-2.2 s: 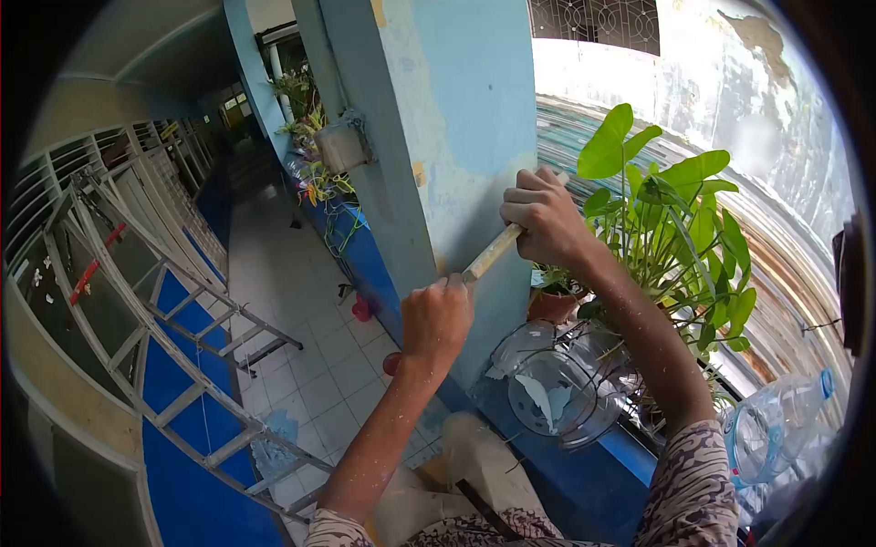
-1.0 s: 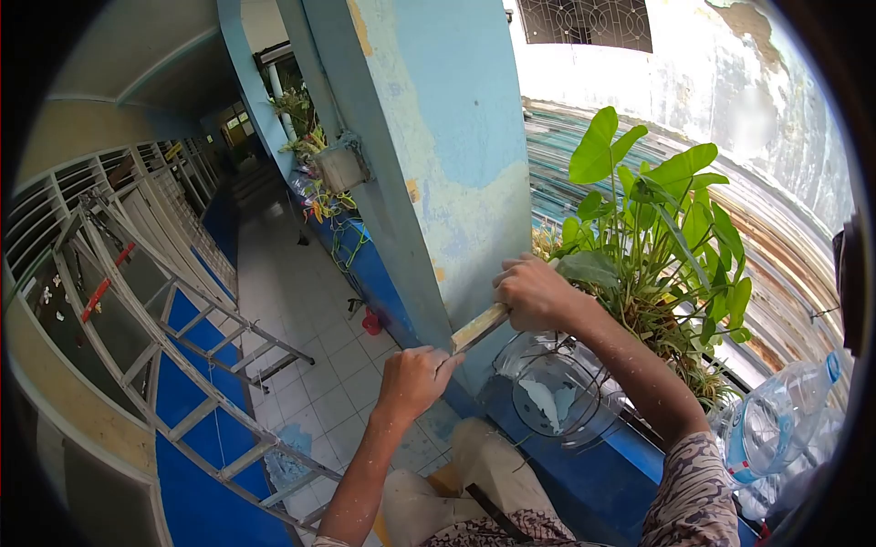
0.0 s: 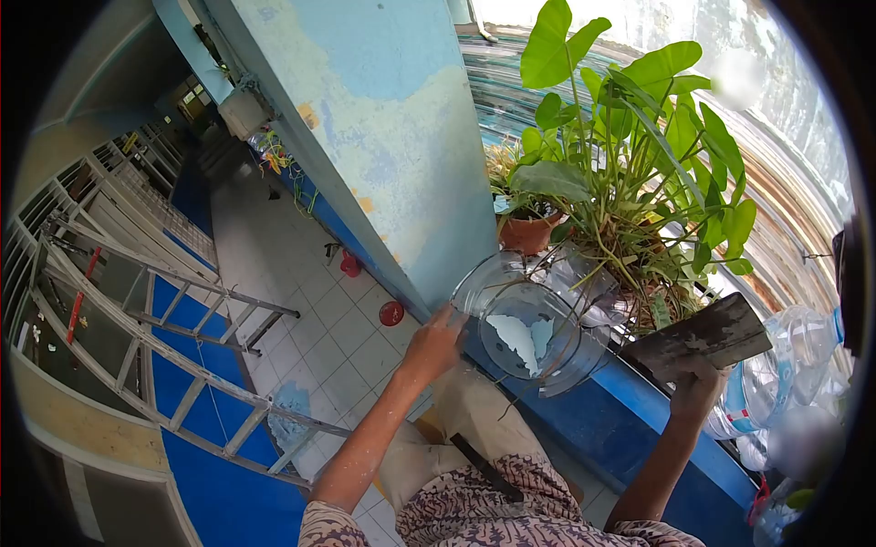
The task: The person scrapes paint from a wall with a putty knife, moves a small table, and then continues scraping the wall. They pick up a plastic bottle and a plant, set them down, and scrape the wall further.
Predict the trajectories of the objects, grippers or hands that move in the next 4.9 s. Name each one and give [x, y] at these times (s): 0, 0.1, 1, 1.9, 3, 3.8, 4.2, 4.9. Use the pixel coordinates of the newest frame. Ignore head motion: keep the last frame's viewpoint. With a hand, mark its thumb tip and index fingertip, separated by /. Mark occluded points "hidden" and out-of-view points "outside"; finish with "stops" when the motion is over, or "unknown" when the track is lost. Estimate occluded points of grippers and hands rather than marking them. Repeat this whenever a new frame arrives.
wide putty knife with pale handle: [698, 341] [692, 339] [676, 349] [671, 353] [494, 406] [417, 424] [423, 391] [391, 340]
left hand: [470, 348]/[466, 327] [476, 326]/[474, 298] [415, 367]/[407, 351] [522, 346]/[546, 331] [402, 409]/[387, 388] [356, 444]/[358, 432] [401, 432]/[400, 402] [399, 341]/[386, 333]
right hand: [690, 364]/[704, 337] [684, 363]/[697, 339] [667, 366]/[674, 357] [661, 371]/[671, 359] [490, 431]/[494, 411] [414, 431]/[415, 410] [421, 428]/[422, 387] [415, 412]/[429, 339]

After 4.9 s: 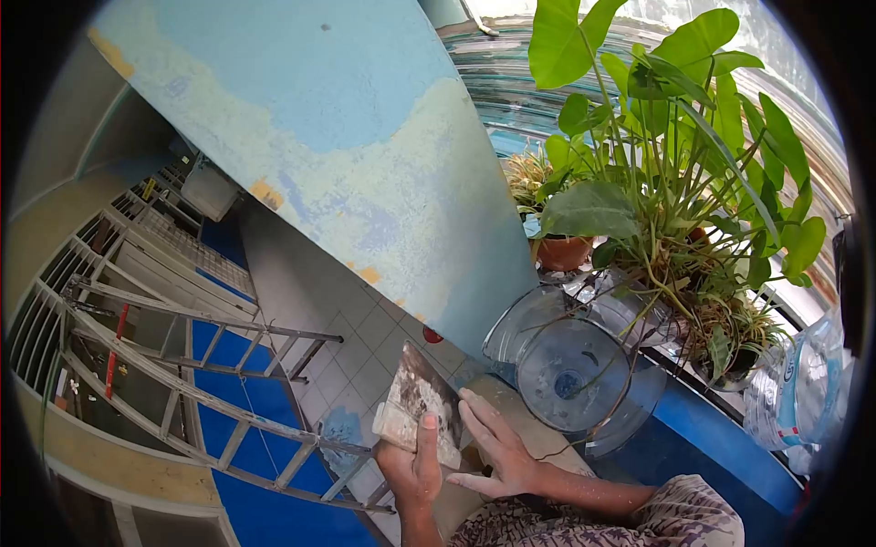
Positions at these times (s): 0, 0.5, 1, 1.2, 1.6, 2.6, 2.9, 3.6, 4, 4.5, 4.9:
wide putty knife with pale handle: [422, 408] [456, 358] [456, 357] [455, 355] [463, 309] [490, 469] [689, 370] [647, 476] [501, 533] [526, 440] [535, 401]
cut clear plastic bottle planter: [572, 369] [572, 369] [572, 369] [572, 369] [572, 369] [572, 369] [572, 369] [595, 375] [614, 367] [614, 337] [644, 276]
left hand: [429, 415]/[416, 400] [480, 374]/[465, 371] [459, 356]/[456, 362] [451, 353]/[452, 364] [451, 314]/[454, 331] [405, 404]/[414, 389] [507, 393]/[492, 345] [565, 428]/[544, 360] [550, 420]/[541, 347] [562, 400]/[548, 292] [580, 326]/[565, 250]
right hand: [454, 474]/[463, 403] [462, 400]/[478, 355] [456, 385]/[465, 346] [460, 380]/[468, 341] [457, 335]/[474, 300] [486, 490]/[502, 451] [720, 406]/[724, 345] [668, 516]/[689, 438] outside/[512, 512] [552, 458]/[549, 442] [555, 422]/[558, 402]

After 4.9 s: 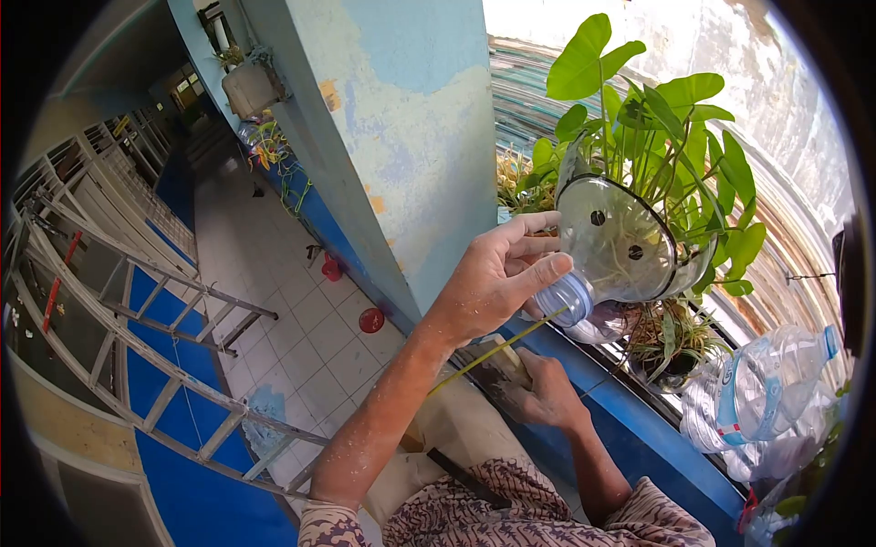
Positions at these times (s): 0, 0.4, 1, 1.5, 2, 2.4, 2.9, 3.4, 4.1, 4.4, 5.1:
wide putty knife with pale handle: [495, 366] [484, 321] [462, 239] [444, 242] [443, 243] [433, 253] [439, 253] [442, 255] [443, 274] [442, 283] [443, 321]
cut clear plastic bottle planter: [612, 249] [626, 223] [602, 250] stops
left hand: [570, 261]/[552, 216] [565, 232]/[578, 216] [490, 361]/[489, 313] [412, 292]/[391, 257] [418, 291]/[398, 279] [401, 277]/[388, 273] [390, 284]/[376, 264] [376, 310]/[370, 295] [374, 304]/[382, 292] [401, 307]/[394, 284] [422, 359]/[408, 338]
right hand: [514, 388]/[517, 370] [491, 304]/[492, 294] [473, 237]/[460, 232] [463, 240]/[448, 233] [458, 231]/[448, 223] [445, 250]/[430, 227] [449, 251]/[451, 230] [446, 257]/[452, 242] [441, 271]/[454, 255] [438, 283]/[456, 268] [435, 310]/[442, 285]

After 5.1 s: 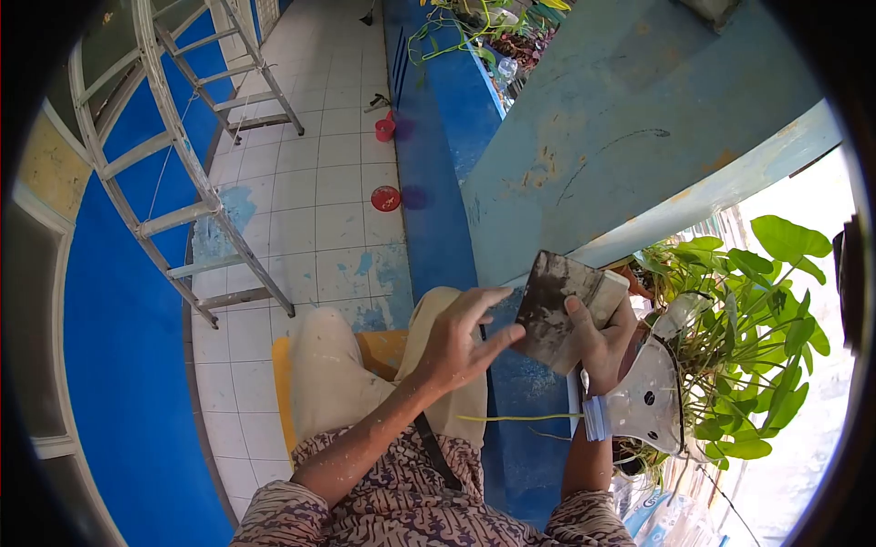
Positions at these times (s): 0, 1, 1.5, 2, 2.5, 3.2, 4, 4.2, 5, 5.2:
wide putty knife with pale handle: [565, 310] [530, 279] [525, 265] [525, 263] [497, 215] [461, 330] [613, 261] stops
left hand: [515, 328]/[504, 289] [501, 321]/[511, 277] [513, 287]/[518, 248] [510, 280]/[517, 236] [496, 236]/[491, 217] [477, 320]/[465, 318] [590, 311]/[559, 276] [614, 306]/[579, 275] [608, 308]/[577, 285] [610, 307]/[579, 286]
right hand: [573, 297]/[587, 277] [578, 331]/[584, 323] [576, 364]/[580, 354] [575, 387]/[579, 379] [571, 394]/[575, 388] [429, 427]/[487, 362] [590, 287]/[622, 266] [598, 286]/[619, 264] [594, 285]/[614, 265] [590, 279]/[610, 263]

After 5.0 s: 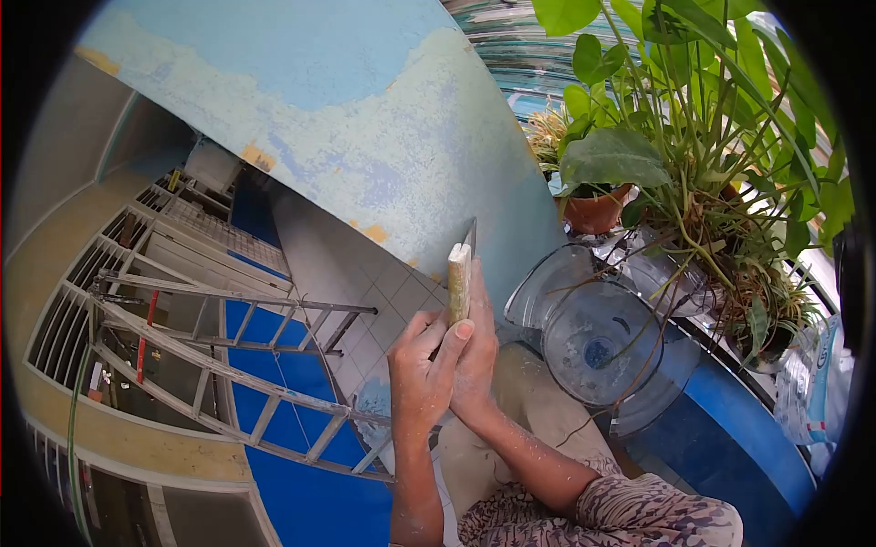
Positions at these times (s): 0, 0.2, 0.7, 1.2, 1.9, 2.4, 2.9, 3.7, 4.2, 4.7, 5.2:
wide putty knife with pale handle: [463, 275] [466, 273] [485, 250] [489, 248] [498, 244] [513, 215] [521, 223] [536, 215] [526, 232] [525, 222] [529, 214]
left hand: [468, 323]/[459, 319] [471, 320]/[463, 318] [493, 298]/[479, 311] [501, 294]/[485, 308] [509, 285]/[495, 294] [521, 257]/[512, 262] [530, 262]/[523, 264] [543, 249]/[535, 254] [545, 269]/[533, 269] [539, 264]/[531, 266] [541, 246]/[535, 248]
right hand: [444, 321]/[479, 270] [446, 316]/[480, 268] [472, 288]/[502, 243] [483, 287]/[500, 243] [495, 273]/[514, 228] [502, 255]/[529, 211] [514, 254]/[531, 216] [531, 244]/[545, 211] [527, 259]/[536, 224] [524, 258]/[532, 225] [526, 241]/[538, 210]

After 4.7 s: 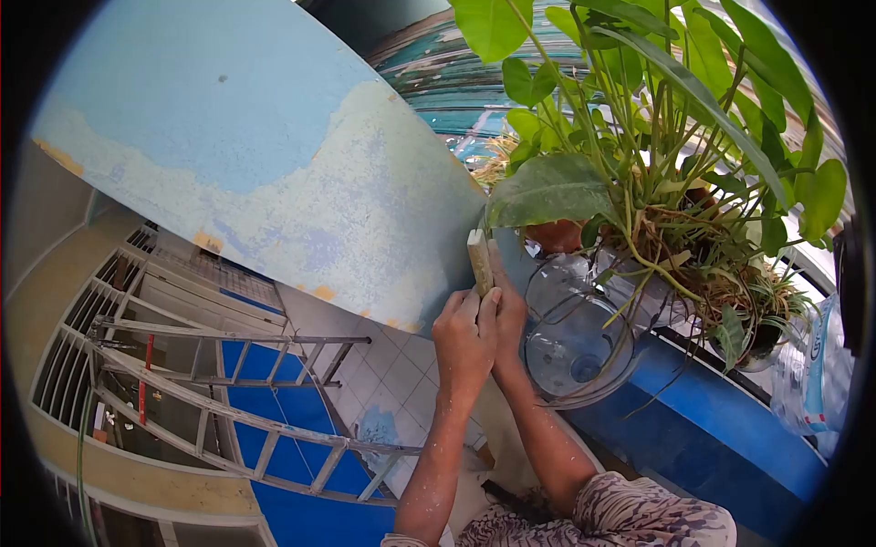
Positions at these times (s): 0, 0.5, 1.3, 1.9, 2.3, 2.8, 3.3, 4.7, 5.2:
wide putty knife with pale handle: [480, 256] [484, 247] [489, 255] [482, 225] [478, 238] [474, 253] [470, 267] [475, 251] [482, 229]
left hand: [494, 298]/[489, 299] [495, 280]/[492, 282] [499, 287]/[489, 285] [490, 253]/[464, 250] [488, 250]/[469, 241] [498, 251]/[477, 243] [488, 270]/[472, 271] [488, 254]/[479, 258] [501, 240]/[487, 242]
right hand: [483, 291]/[491, 257] [485, 274]/[496, 240] [479, 287]/[489, 258] [435, 282]/[477, 231] [425, 283]/[473, 229] [439, 292]/[474, 244] [459, 306]/[491, 260] [485, 280]/[493, 247] [469, 280]/[485, 255]

